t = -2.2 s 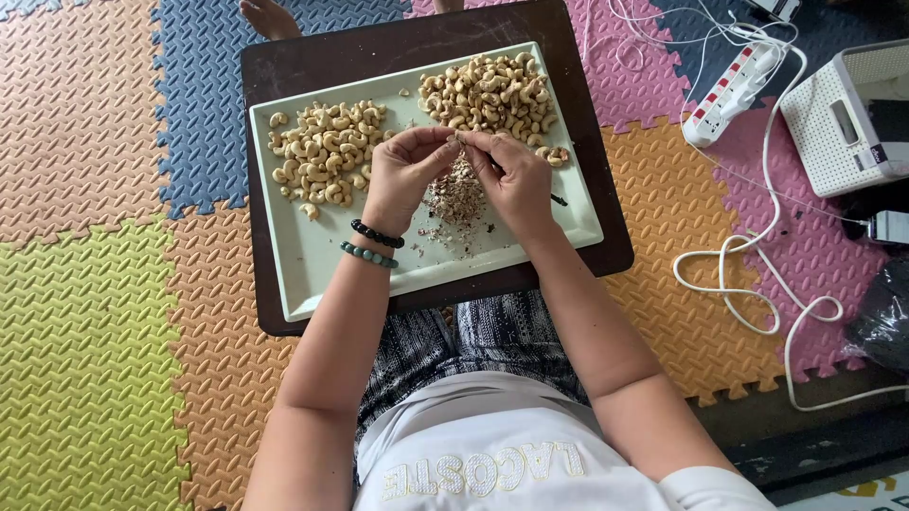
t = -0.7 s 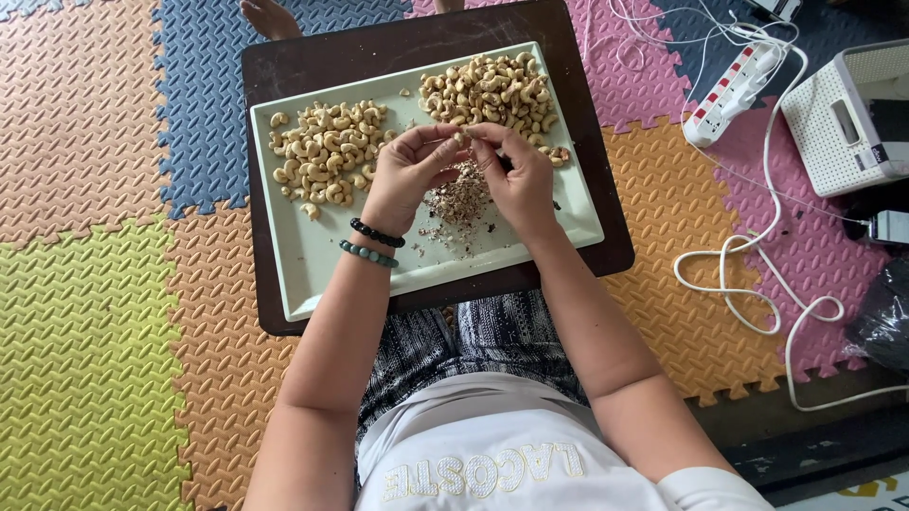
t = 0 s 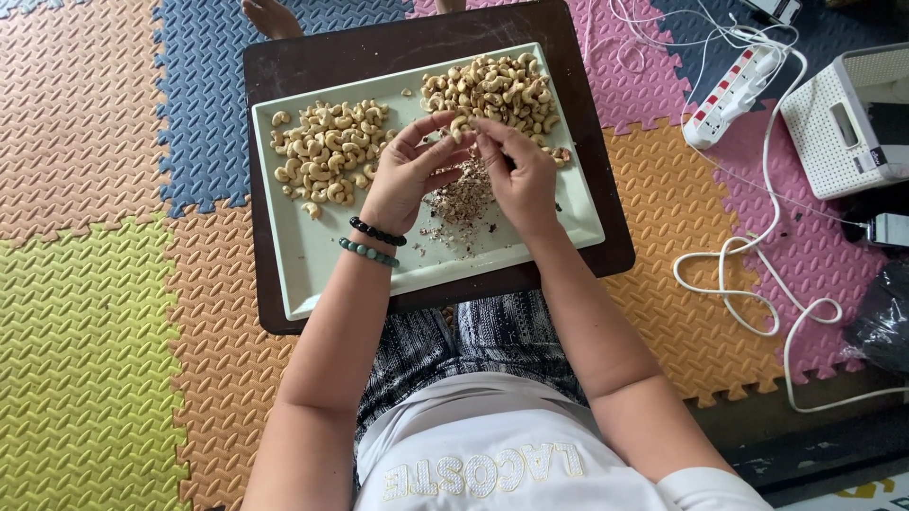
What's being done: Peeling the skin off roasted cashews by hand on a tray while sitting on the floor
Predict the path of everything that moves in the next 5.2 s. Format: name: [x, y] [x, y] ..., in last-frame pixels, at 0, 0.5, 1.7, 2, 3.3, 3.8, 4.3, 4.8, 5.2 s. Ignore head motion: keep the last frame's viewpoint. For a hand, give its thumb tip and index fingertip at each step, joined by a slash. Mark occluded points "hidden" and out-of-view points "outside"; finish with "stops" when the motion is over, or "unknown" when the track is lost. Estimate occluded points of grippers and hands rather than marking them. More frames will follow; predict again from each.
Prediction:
small black-handled knife: [508, 163] hidden [519, 138] [516, 148] [494, 168] stops
cashew nut: [459, 126] [436, 115] hidden hidden hidden hidden hidden hidden hidden
left hand: [451, 136]/[452, 118] [432, 122]/[442, 111] [360, 111]/[337, 88] [415, 126]/[423, 114] [449, 142]/[446, 128] [451, 142]/[449, 130] [456, 143]/[450, 133] [448, 134]/[448, 119] [447, 134]/[449, 121]
right hand: [483, 139]/[474, 123] [481, 136]/[476, 112] [511, 139]/[506, 101] [502, 160]/[491, 123] [463, 150]/[460, 131] [462, 147]/[458, 135] [464, 143]/[459, 135] [474, 141]/[470, 122] [465, 145]/[459, 123]

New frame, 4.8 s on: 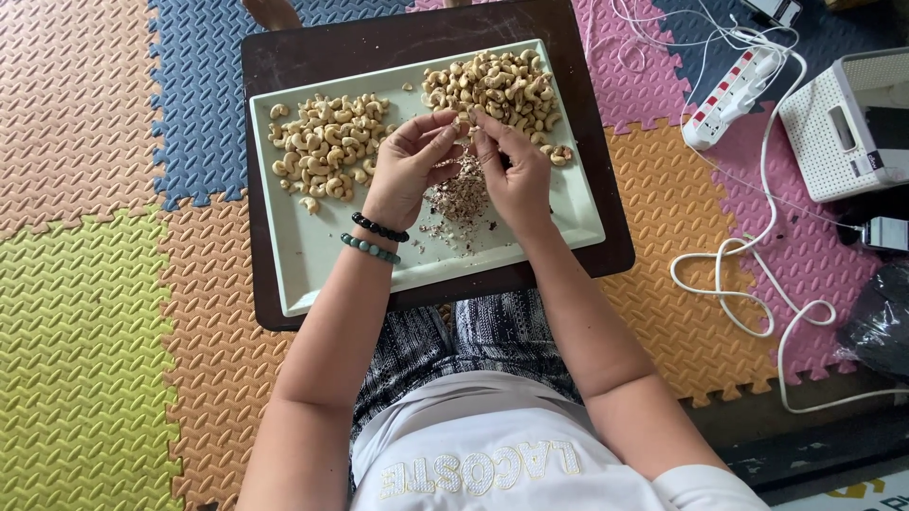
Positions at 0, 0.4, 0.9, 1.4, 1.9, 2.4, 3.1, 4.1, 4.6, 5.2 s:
small black-handled knife: [504, 160] [499, 163] [498, 163] [501, 168] [506, 157] [500, 161] [499, 163] [536, 134] [553, 158] [523, 160]
left hand: [451, 129]/[451, 115] [451, 130]/[453, 117] [454, 129]/[452, 118] [455, 131]/[453, 122] [451, 126]/[453, 115] [454, 128]/[454, 116] [459, 129]/[455, 119] [376, 96]/[371, 87] [436, 126]/[435, 107] [444, 127]/[447, 111]
right hand: [479, 137]/[475, 118] [469, 141]/[464, 119] [467, 141]/[464, 121] [470, 144]/[465, 126] [479, 132]/[472, 120] [473, 136]/[470, 116] [474, 135]/[468, 116] [518, 116]/[547, 70] [486, 126]/[471, 75] [479, 133]/[471, 106]

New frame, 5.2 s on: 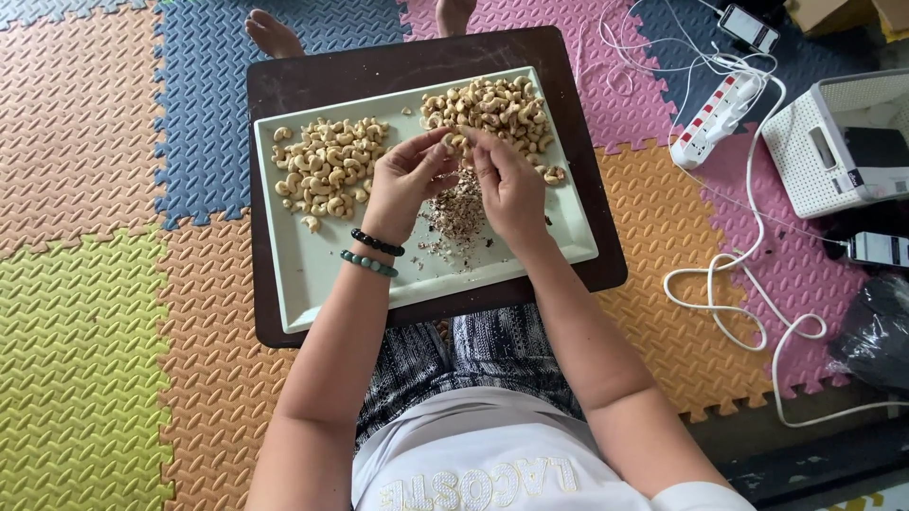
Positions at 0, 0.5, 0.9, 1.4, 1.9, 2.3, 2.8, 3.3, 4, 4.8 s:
small black-handled knife: [518, 176] [490, 178] [491, 180] [490, 177] [486, 177] [489, 176] [496, 173] [495, 175] [493, 179] [486, 179]
left hand: [442, 146]/[445, 131] [448, 156]/[447, 133] [452, 159]/[451, 140] [453, 157]/[453, 143] [452, 157]/[451, 140] [452, 158]/[451, 142] [452, 157]/[454, 146] [448, 156]/[452, 145] [452, 159]/[455, 148] [451, 150]/[453, 134]
right hand: [475, 151]/[467, 126] [459, 161]/[460, 135] [463, 161]/[461, 144] [467, 154]/[461, 146] [458, 158]/[455, 147] [462, 156]/[458, 149] [464, 153]/[461, 144] [469, 153]/[464, 144] [468, 155]/[462, 144] [460, 161]/[453, 154]

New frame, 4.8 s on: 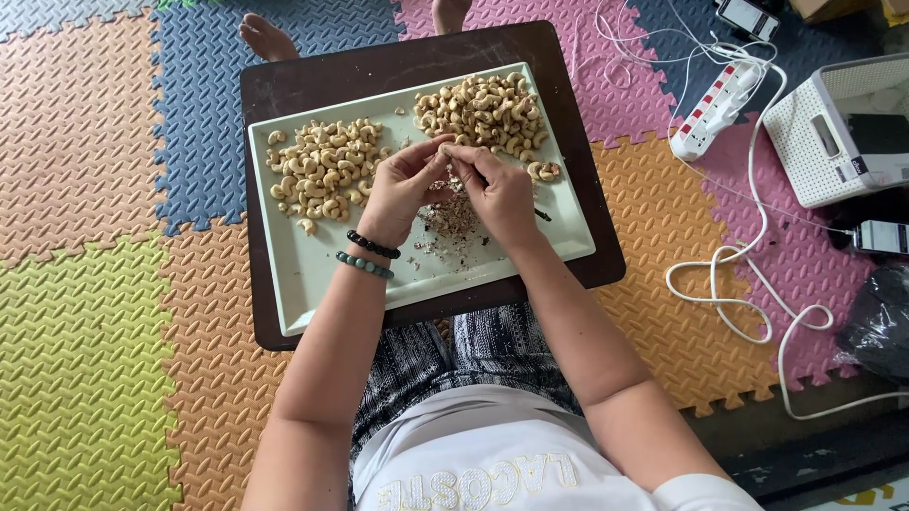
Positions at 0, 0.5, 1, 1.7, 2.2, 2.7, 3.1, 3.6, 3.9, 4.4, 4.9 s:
small black-handled knife: [481, 179] [483, 182] [482, 183] [481, 185] [506, 191] [483, 185] [488, 180] stops
left hand: [446, 150]/[448, 135] [430, 142]/[446, 137] [428, 144]/[436, 141] [433, 146]/[439, 149] [432, 148]/[440, 159] [422, 143]/[430, 148] [437, 151]/[437, 139] [445, 158]/[439, 129] [449, 161]/[443, 133] stops

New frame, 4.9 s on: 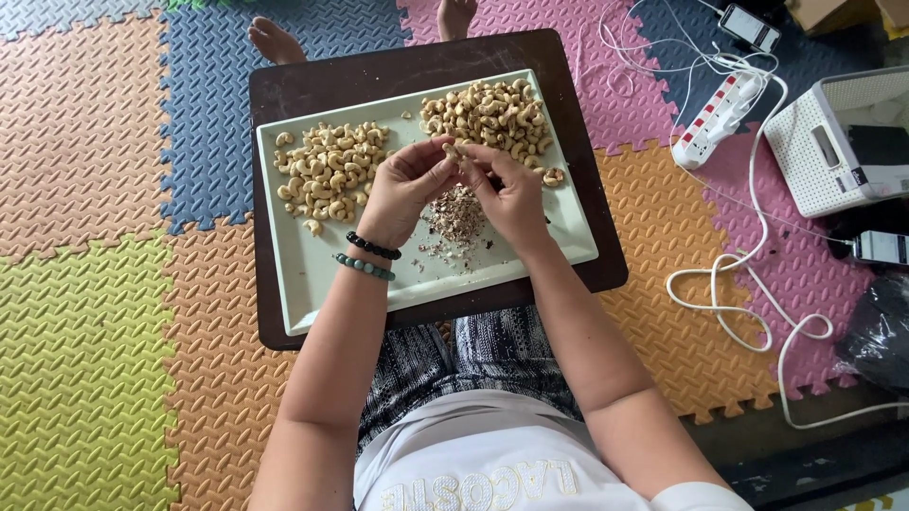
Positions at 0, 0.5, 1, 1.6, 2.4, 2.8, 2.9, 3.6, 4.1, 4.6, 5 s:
small black-handled knife: [494, 182] [496, 181] [492, 184] [491, 185] [512, 183] [497, 177] [492, 178] [511, 185] [488, 177] [505, 185] [549, 163]
cashew nut: [453, 152] [451, 154] [452, 156] [453, 158] [449, 155] [453, 152] [453, 151] [447, 153] [448, 148] [447, 150] [348, 117]
left hand: [451, 160]/[449, 138] [452, 164]/[447, 142] [450, 170]/[447, 144] [452, 171]/[449, 146] [445, 158]/[446, 154] [442, 158]/[445, 149] [441, 159]/[444, 148] [446, 160]/[445, 150] [433, 144]/[442, 154] [437, 147]/[444, 160] [353, 120]/[352, 124]
right hand: [461, 164]/[458, 151] [468, 162]/[464, 155] [451, 168]/[454, 154] [454, 170]/[457, 157] [462, 167]/[454, 155] [467, 156]/[462, 137] [461, 162]/[460, 138] [461, 166]/[455, 154] [459, 158]/[457, 139] [462, 163]/[454, 147] [528, 135]/[541, 101]

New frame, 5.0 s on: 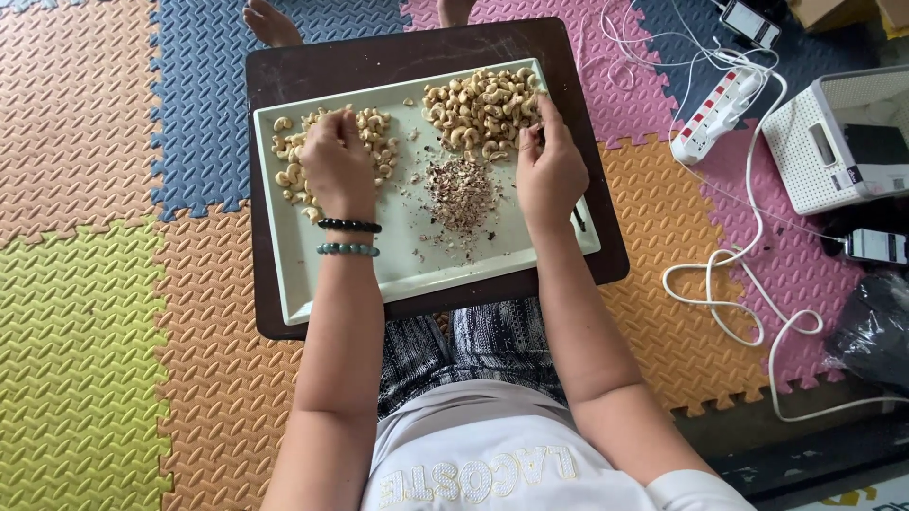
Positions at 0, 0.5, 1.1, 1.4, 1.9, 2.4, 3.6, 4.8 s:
small black-handled knife: [548, 159] [555, 190] [542, 189] [543, 193] [496, 154] [494, 167] stops
left hand: [351, 112]/[350, 116] [443, 149]/[444, 139] [451, 161]/[459, 147] [449, 162]/[457, 150] [452, 155]/[458, 125] [443, 146]/[438, 125] [444, 150]/[443, 134] [447, 156]/[446, 141]
right hand: [528, 131]/[542, 97] [507, 154]/[508, 117] [487, 161]/[475, 120] [494, 159]/[493, 116] [469, 147]/[488, 97] [468, 152]/[463, 134] [458, 158]/[453, 145] [463, 152]/[459, 142]

